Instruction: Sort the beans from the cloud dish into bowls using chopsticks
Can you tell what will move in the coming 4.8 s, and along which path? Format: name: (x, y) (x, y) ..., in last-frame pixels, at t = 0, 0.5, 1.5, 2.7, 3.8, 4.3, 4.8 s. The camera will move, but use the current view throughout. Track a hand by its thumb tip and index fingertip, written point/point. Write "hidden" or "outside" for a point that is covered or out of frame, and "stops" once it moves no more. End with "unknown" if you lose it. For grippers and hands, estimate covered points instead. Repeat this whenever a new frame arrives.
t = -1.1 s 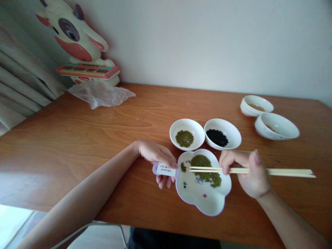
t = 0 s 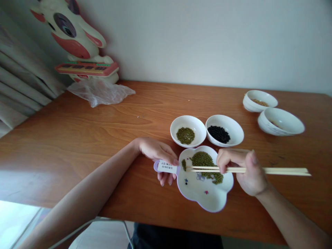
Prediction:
pair of wooden chopsticks: (250, 170) (248, 172) (249, 173) (279, 152) (255, 165) (249, 167) (250, 166)
right hand: (251, 154)/(226, 178) (244, 155)/(224, 178) (247, 157)/(224, 180) (315, 132)/(267, 152) (256, 144)/(237, 178) (246, 149)/(234, 179) (246, 147)/(232, 177)

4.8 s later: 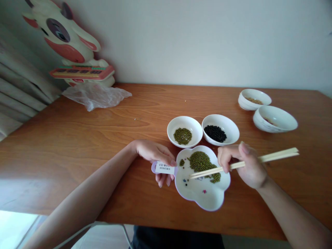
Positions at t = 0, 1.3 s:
pair of wooden chopsticks: (244, 164) (234, 166)
right hand: (240, 145)/(228, 175) (227, 150)/(218, 175)

